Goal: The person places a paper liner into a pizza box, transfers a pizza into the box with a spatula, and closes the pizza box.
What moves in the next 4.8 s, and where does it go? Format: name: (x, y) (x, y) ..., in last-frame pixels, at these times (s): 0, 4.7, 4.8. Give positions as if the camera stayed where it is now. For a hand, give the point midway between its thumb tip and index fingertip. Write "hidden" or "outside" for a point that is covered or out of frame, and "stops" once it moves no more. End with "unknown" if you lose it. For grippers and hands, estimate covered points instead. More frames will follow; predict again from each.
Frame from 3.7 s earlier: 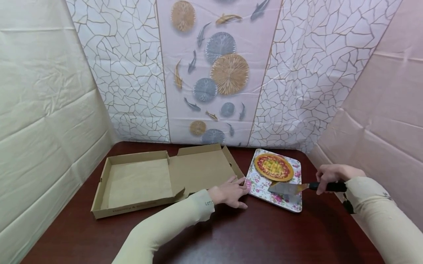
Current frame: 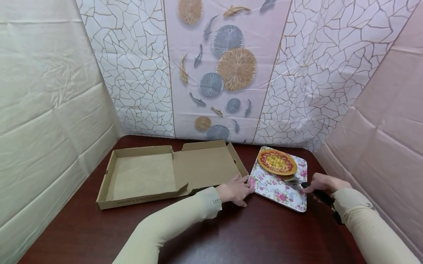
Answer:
metal spatula with black handle: (301, 184) (290, 179) (290, 179)
right hand: (311, 193) (298, 182) (298, 182)

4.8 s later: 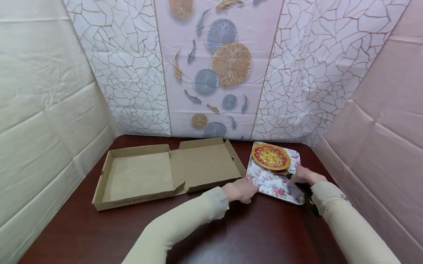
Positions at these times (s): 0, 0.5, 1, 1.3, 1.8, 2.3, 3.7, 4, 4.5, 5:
left hand: (253, 196) (253, 196) (254, 196) (254, 197) (254, 196) (254, 197) (259, 192) (250, 180) (188, 150) (129, 156)

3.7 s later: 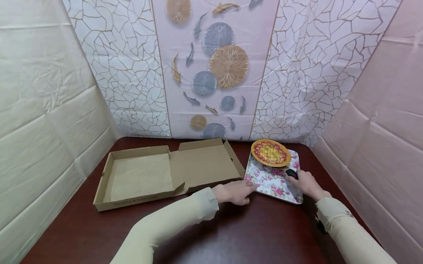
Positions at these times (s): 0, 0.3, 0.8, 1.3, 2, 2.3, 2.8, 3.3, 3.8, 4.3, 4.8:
small round pizza: (271, 153) (271, 155) (271, 155) (271, 155) (269, 155) (269, 155) (267, 155) (265, 152) (261, 151) (261, 150) (260, 148)
metal spatula with black handle: (287, 171) (288, 173) (287, 172) (287, 172) (286, 172) (285, 172) (284, 171) (282, 170) (279, 168) stops
left hand: (257, 191) (248, 180) (187, 150) (129, 157) (114, 168) stops
right hand: (294, 178) (294, 179) (294, 180) (294, 179) (293, 179) (292, 179) (291, 179) (289, 176) (286, 174) stops

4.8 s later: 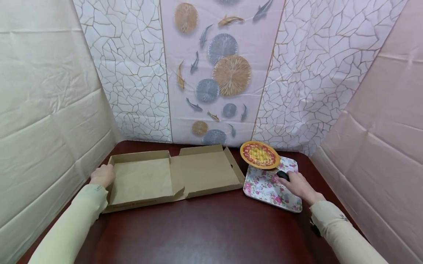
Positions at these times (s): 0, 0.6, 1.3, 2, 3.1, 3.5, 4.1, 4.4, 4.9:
small round pizza: (260, 155) (257, 153) (253, 152) (248, 151) (245, 149) (242, 148) (237, 149) (235, 149) (231, 149)
metal spatula with black handle: (278, 172) (275, 171) (272, 169) (267, 168) (264, 166) (261, 165) (257, 165) (254, 164) (251, 164)
right hand: (284, 179) (281, 177) (279, 176) (274, 174) (271, 173) (268, 172) (264, 172) (261, 171) (259, 171)

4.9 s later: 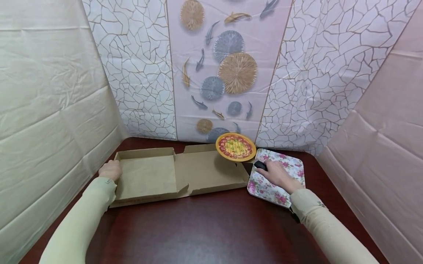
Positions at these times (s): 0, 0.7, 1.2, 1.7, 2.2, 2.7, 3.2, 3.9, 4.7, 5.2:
small round pizza: (236, 147) (232, 148) (228, 149) (223, 149) (218, 150) (215, 151) (210, 151) (204, 152) (198, 152) (195, 153)
metal spatula with black handle: (256, 164) (252, 164) (248, 164) (243, 164) (238, 165) (236, 165) (231, 165) (225, 166) (220, 165) (216, 166)
right hand: (263, 170) (259, 170) (255, 171) (251, 171) (246, 170) (244, 170) (239, 171) (233, 171) (229, 171) (225, 172)

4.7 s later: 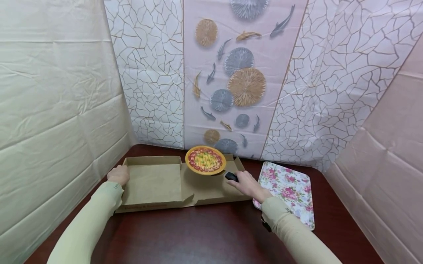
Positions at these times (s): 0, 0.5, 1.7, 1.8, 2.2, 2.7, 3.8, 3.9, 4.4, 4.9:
small round pizza: (206, 161) (202, 161) (191, 162) (190, 163) (186, 163) (181, 163) (170, 165) (170, 165) (165, 166) (161, 167)
metal spatula with black handle: (227, 175) (223, 175) (213, 175) (212, 176) (208, 176) (203, 176) (192, 176) (192, 176) (187, 177) (184, 177)
right hand: (235, 181) (231, 181) (221, 182) (220, 182) (217, 182) (212, 182) (202, 182) (202, 182) (197, 183) (194, 183)

